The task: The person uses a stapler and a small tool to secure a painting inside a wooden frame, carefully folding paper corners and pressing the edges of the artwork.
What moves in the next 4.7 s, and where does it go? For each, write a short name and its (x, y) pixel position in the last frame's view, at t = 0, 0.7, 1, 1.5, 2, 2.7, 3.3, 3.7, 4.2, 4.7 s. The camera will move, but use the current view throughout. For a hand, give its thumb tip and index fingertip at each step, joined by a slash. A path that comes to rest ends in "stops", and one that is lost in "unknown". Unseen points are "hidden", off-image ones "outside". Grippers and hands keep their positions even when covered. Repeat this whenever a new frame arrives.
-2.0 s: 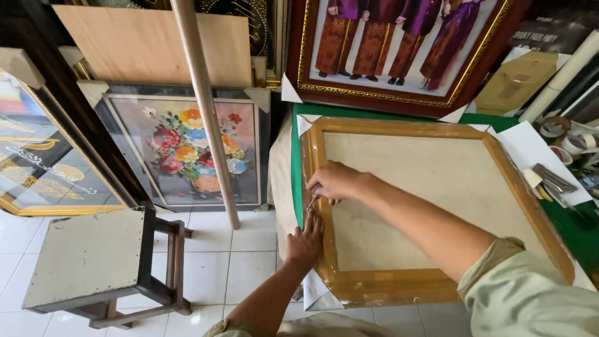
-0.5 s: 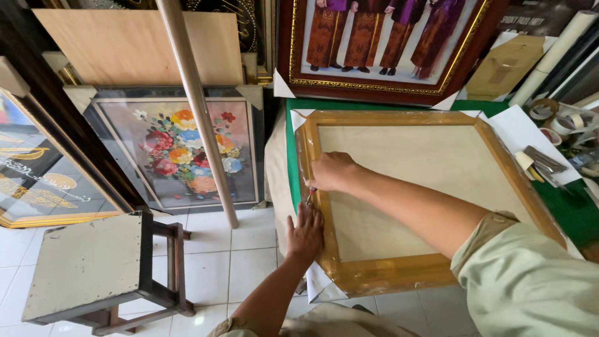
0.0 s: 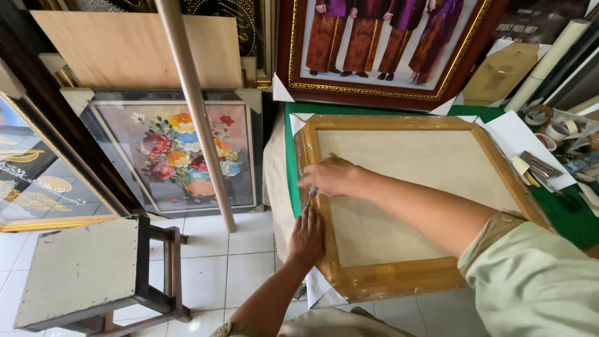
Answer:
right hand: (313, 195)/(304, 187) (311, 193)/(319, 192) (311, 195)/(319, 201) (306, 191)/(320, 198) (323, 194)/(328, 192) (310, 198)/(310, 202) (312, 198)/(318, 189) (313, 188)/(323, 190) (307, 195)/(320, 189) (314, 195)/(317, 192)

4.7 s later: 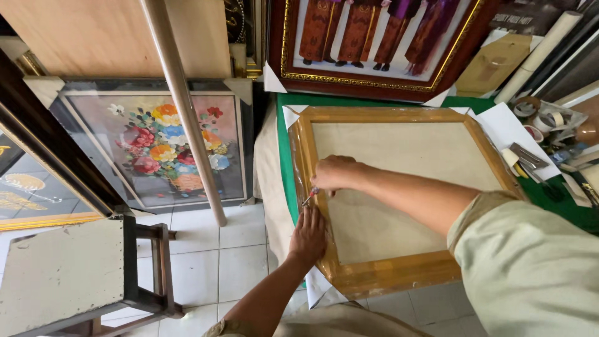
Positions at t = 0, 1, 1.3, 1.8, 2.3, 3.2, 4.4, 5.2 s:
framed blue forest painting with tan backing: (406, 188) (406, 188) (406, 188) (406, 188) (406, 188) (406, 188) (406, 182) (473, 71)
small screwdriver with red collar: (313, 193) (316, 193) (301, 197) (348, 196) (516, 228) outside outside hidden
left hand: (328, 232)/(326, 213) (327, 237)/(326, 214) (329, 234)/(326, 216) (321, 237)/(330, 230) (468, 245)/(474, 236) (577, 202)/(568, 190) (453, 285)/(452, 251) (597, 50)/outside
right hand: (313, 195)/(316, 192) (315, 199)/(319, 187) (302, 194)/(302, 200) (353, 210)/(346, 210) (494, 245)/(490, 242) (583, 208)/(573, 206) (493, 265)/(459, 256) outside

